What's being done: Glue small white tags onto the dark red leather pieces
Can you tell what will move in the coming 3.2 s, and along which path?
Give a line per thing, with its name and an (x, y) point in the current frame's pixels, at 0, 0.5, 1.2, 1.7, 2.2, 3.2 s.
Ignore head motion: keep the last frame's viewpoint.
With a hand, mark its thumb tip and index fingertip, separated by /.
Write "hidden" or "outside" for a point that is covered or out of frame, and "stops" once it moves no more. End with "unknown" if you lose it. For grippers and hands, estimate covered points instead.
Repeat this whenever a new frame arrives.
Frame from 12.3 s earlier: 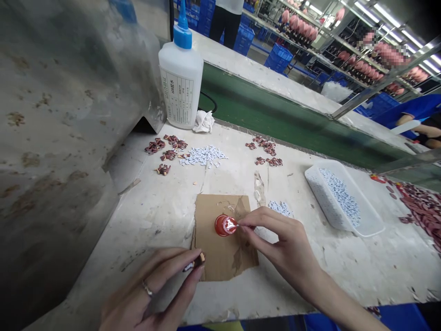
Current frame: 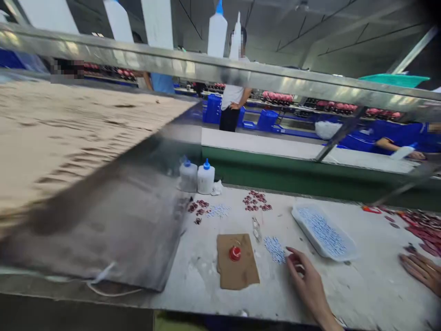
dark red leather piece: hidden (217, 285) (219, 264) (222, 266) (221, 267) (232, 274)
small white tag: hidden hidden (277, 265) (265, 256) (242, 247) (239, 256)
right hand: (289, 257)/(286, 249) (279, 261)/(273, 261) (281, 267)/(277, 266) (267, 257)/(265, 260) (248, 248)/(243, 249) (242, 260)/(239, 256)

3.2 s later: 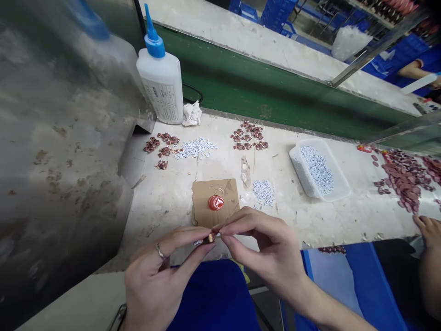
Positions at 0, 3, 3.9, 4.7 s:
dark red leather piece: (205, 240) (256, 151) stops
dark red leather piece: hidden (192, 258) (198, 235) (210, 243)
small white tag: hidden (228, 206) (222, 219) (216, 243)
left hand: (208, 243)/(207, 237) (187, 263)/(191, 259) (199, 237)/(201, 230) (209, 247)/(213, 244)
right hand: (222, 240)/(217, 240) (228, 206)/(228, 206) (227, 221)/(223, 224) (224, 250)/(213, 247)

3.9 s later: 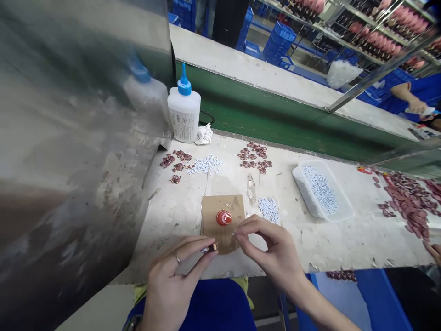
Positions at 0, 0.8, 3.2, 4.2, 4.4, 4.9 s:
dark red leather piece: (210, 248) (222, 258) (271, 177) stops
small white tag: (234, 234) (231, 256) hidden hidden hidden hidden
dark red leather piece: hidden hidden (190, 272) (199, 245) (205, 250) (211, 273)
small white tag: hidden hidden (242, 221) (235, 224) (236, 235) (235, 257)
left hand: (212, 250)/(216, 244) (223, 261)/(229, 257) (193, 288)/(189, 278) (201, 254)/(197, 233) (209, 255)/(202, 249) (218, 268)/(223, 259)
right hand: (238, 236)/(235, 239) (238, 264)/(229, 259) (246, 221)/(244, 224) (240, 226)/(236, 229) (240, 238)/(237, 239) (238, 261)/(236, 261)

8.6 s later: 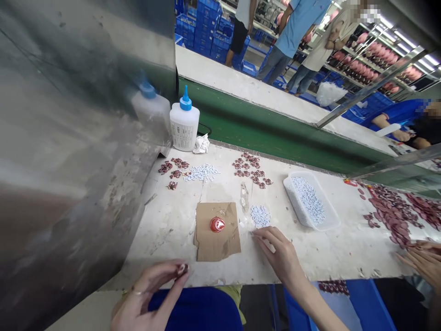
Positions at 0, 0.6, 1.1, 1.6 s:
dark red leather piece: (181, 269) (192, 249) (188, 247) (194, 248)
small white tag: (252, 234) (241, 226) (225, 223) (224, 223)
left hand: (181, 280)/(174, 270) (192, 256)/(197, 242) (191, 251)/(182, 235) (199, 250)/(195, 248)
right hand: (258, 237)/(253, 237) (246, 229)/(243, 232) (230, 225)/(225, 226) (232, 225)/(226, 227)

